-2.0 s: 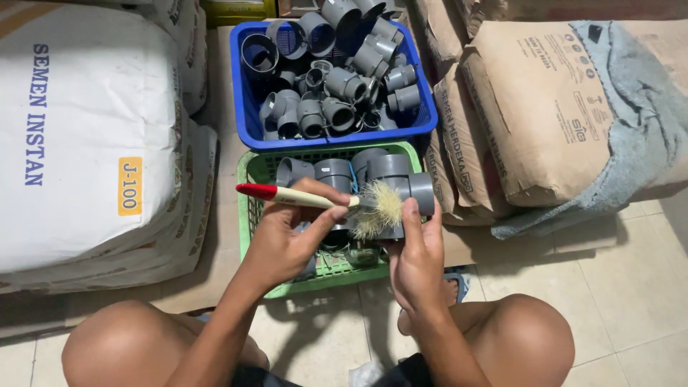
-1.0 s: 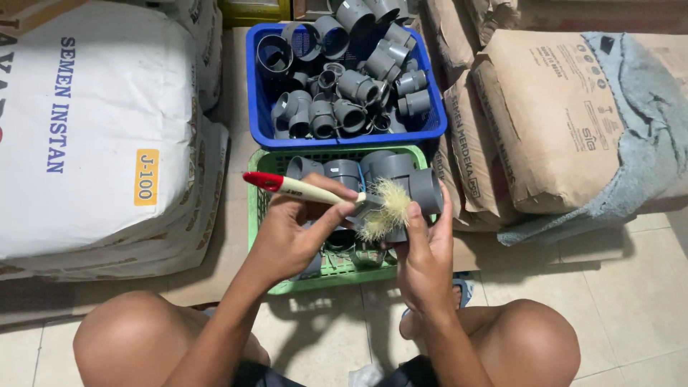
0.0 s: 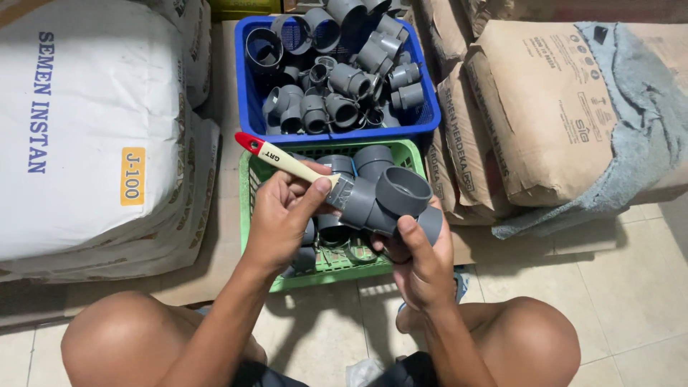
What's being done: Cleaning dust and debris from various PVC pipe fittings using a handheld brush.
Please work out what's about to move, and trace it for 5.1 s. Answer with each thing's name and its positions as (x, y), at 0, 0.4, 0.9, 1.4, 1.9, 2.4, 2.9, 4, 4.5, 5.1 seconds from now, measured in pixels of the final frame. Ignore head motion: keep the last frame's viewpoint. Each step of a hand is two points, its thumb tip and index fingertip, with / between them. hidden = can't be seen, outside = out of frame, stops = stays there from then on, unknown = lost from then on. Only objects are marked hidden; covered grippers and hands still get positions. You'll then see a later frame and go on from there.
cream paintbrush with red tip: (307, 174) (321, 185) (307, 170) (251, 148) (288, 167) (327, 186) (334, 191) (308, 174) (269, 156) (316, 184)
gray PVC tee fitting with black strap: (391, 206) (385, 208) (399, 199) (406, 195) (403, 211) (399, 218) (397, 216) (411, 201) (421, 189) (408, 223)
left hand: (327, 181)/(328, 170) (347, 196)/(350, 188) (320, 167)/(323, 161) (256, 143)/(258, 136) (298, 168)/(298, 159) (347, 194)/(346, 184) (355, 203)/(356, 190) (329, 183)/(331, 170) (279, 149)/(284, 143) (335, 190)/(334, 179)
right hand: (403, 214)/(407, 190) (409, 204)/(396, 198) (432, 204)/(418, 194) (406, 214)/(422, 202) (404, 220)/(423, 178) (408, 211)/(409, 183) (395, 222)/(407, 191) (415, 210)/(433, 177) (426, 209)/(449, 189) (432, 214)/(426, 190)

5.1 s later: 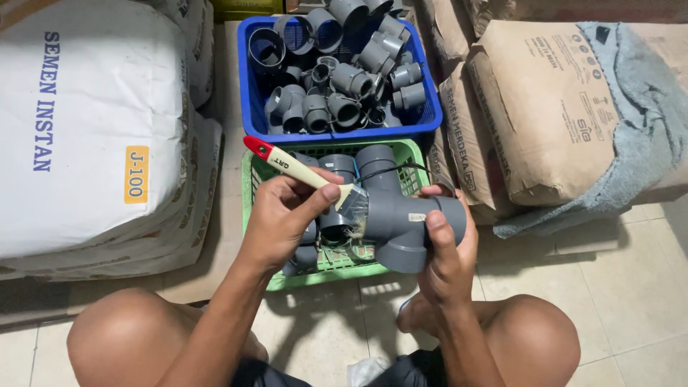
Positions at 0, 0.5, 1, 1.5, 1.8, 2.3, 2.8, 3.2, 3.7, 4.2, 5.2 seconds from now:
cream paintbrush with red tip: (319, 184) (328, 182) (264, 168) (350, 189) (356, 194) (322, 193) (328, 203) (338, 207) (330, 219) (329, 251) (343, 153)
gray PVC tee fitting with black strap: (411, 224) (401, 219) (434, 210) (390, 233) (388, 237) (371, 199) (408, 209) (398, 228) (399, 229) (355, 242) (342, 214)
left hand: (338, 190)/(337, 179) (351, 189)/(352, 179) (260, 153)/(288, 163) (366, 220)/(376, 188) (353, 227)/(381, 200) (328, 196)/(348, 169) (297, 168)/(352, 164) (341, 191)/(366, 182) (335, 184)/(327, 144) (359, 217)/(369, 201) (331, 180)/(366, 168)
right hand: (435, 214)/(429, 191) (417, 212)/(424, 197) (485, 210)/(453, 182) (428, 222)/(407, 192) (435, 219)/(407, 192) (408, 212)/(401, 199) (428, 213)/(413, 196) (438, 227)/(422, 205) (437, 220)/(416, 204) (393, 226)/(388, 215) (364, 234)/(352, 211)

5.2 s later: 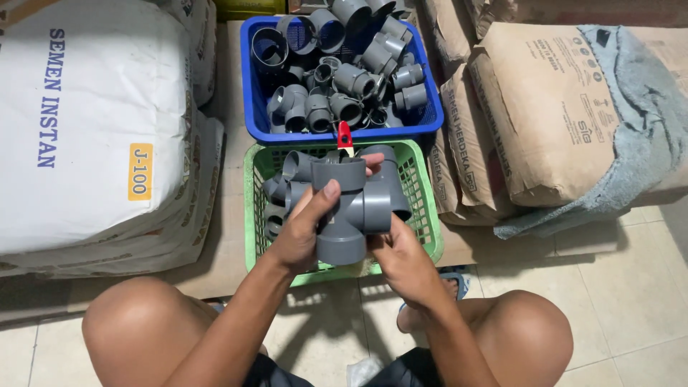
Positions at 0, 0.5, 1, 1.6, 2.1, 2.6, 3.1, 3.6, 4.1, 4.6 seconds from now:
cream paintbrush with red tip: (346, 151) (413, 181) (487, 196) (460, 196) (431, 214) (454, 222) (421, 236) (432, 236) (422, 240) (406, 244)
gray PVC tee fitting with black strap: (345, 210) (307, 152) (312, 140) (327, 164) (317, 174) (333, 168) (331, 156) (334, 157) (335, 157) (346, 168)
left hand: (335, 176)/(369, 165) (261, 132)/(312, 114) (283, 119)/(320, 126) (321, 163)/(298, 129) (303, 176)/(298, 145) (327, 177)/(307, 142) (334, 168)/(308, 136) (339, 176)/(306, 134) (339, 174)/(308, 135) (346, 179)/(321, 138)
right hand: (366, 231)/(354, 208) (407, 207)/(403, 190) (442, 204)/(450, 189) (423, 191)/(423, 170) (436, 207)/(399, 186) (451, 226)/(450, 174) (405, 234)/(402, 196) (415, 231)/(405, 196) (403, 234)/(403, 197) (381, 233)/(360, 219)

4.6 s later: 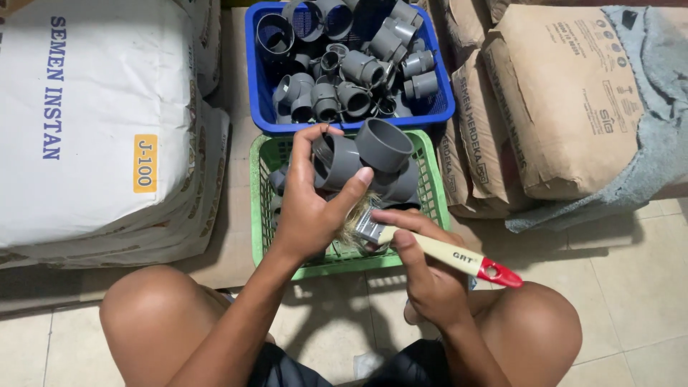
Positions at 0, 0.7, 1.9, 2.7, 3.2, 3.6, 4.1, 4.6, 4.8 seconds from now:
cream paintbrush with red tip: (425, 246) (488, 220) (470, 243) (494, 323) (426, 243) (420, 249) (420, 246) (441, 233) (455, 232)
gray PVC tee fitting with black strap: (363, 166) (375, 173) (361, 159) (364, 165) (349, 156) (348, 152) (345, 153) (344, 150) (345, 147)
left hand: (363, 178)/(338, 134) (371, 188)/(348, 140) (361, 170)/(333, 132) (356, 167)/(330, 127) (344, 163)/(319, 130) (342, 162)/(320, 131) (342, 159)/(317, 127) stops
right hand: (398, 235)/(377, 219) (485, 213)/(470, 184) (457, 235)/(439, 217) (515, 339)/(508, 360) (412, 248)/(397, 218) (399, 249)/(384, 228) (399, 240)/(389, 224) (421, 234)/(406, 209) (438, 231)/(424, 204)

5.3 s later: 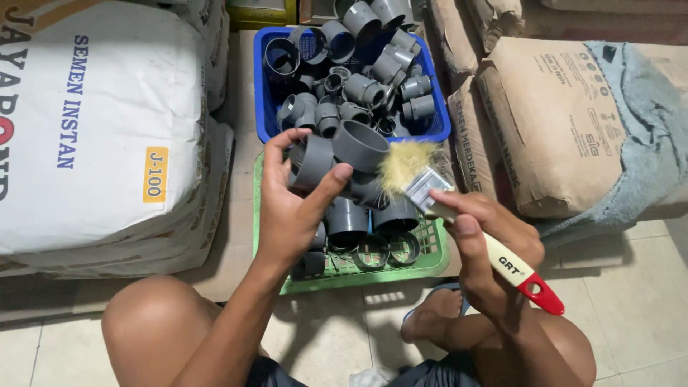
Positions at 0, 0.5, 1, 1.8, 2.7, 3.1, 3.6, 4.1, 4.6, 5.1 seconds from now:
cream paintbrush with red tip: (468, 226) (467, 233) (415, 260) (491, 227) (487, 217) (469, 213) (437, 237) (442, 222) (492, 218) (488, 245)
gray PVC tee fitting with black strap: (344, 167) (335, 187) (365, 200) (369, 193) (342, 185) (353, 187) (352, 178) (357, 180) (362, 183) (355, 187)
left hand: (342, 174)/(306, 134) (331, 166)/(330, 121) (359, 184)/(370, 153) (387, 227)/(377, 160) (328, 166)/(339, 149) (347, 174)/(352, 144) (336, 160)/(338, 121) (350, 165)/(345, 129) (372, 180)/(366, 148) (319, 165)/(357, 168)
right hand: (458, 223)/(436, 196) (465, 232)/(449, 195) (395, 258)/(380, 253) (511, 214)/(459, 213) (501, 213)/(485, 180) (464, 222)/(463, 196) (424, 250)/(413, 222) (425, 230)/(419, 201) (481, 219)/(474, 188) (480, 240)/(450, 220)

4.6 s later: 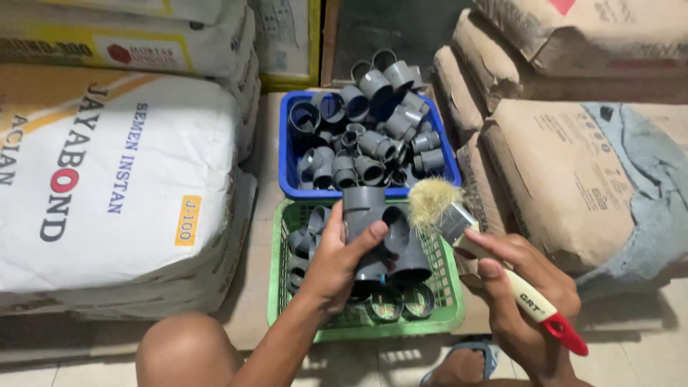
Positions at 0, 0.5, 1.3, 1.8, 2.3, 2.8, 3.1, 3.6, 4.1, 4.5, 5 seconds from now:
cream paintbrush with red tip: (489, 264) (485, 289) (470, 287) (454, 306) (453, 327) (439, 306) (431, 304) (503, 273) (466, 274) (465, 268) (458, 308)
gray PVC tee fitting with black strap: (372, 232) (366, 235) (358, 242) (358, 238) (351, 232) (363, 220) (365, 225) (373, 235) (359, 237) (358, 238) (351, 227)
left hand: (380, 229)/(375, 200) (334, 216)/(367, 219) (325, 211)/(390, 235) (327, 209)/(372, 216) (305, 203)/(366, 223) (350, 214)/(361, 180) (378, 251)/(366, 192) (352, 220)/(380, 218) (320, 207)/(390, 227) (317, 208)/(387, 227) (321, 207)/(357, 212)
right hand: (479, 265)/(471, 237) (478, 284)/(451, 266) (467, 298)/(449, 271) (415, 336)/(428, 290) (440, 331)/(415, 316) (409, 324)/(407, 289) (413, 309)/(398, 288) (537, 282)/(502, 261) (474, 281)/(453, 263) (469, 272)/(452, 261) (459, 304)/(433, 300)

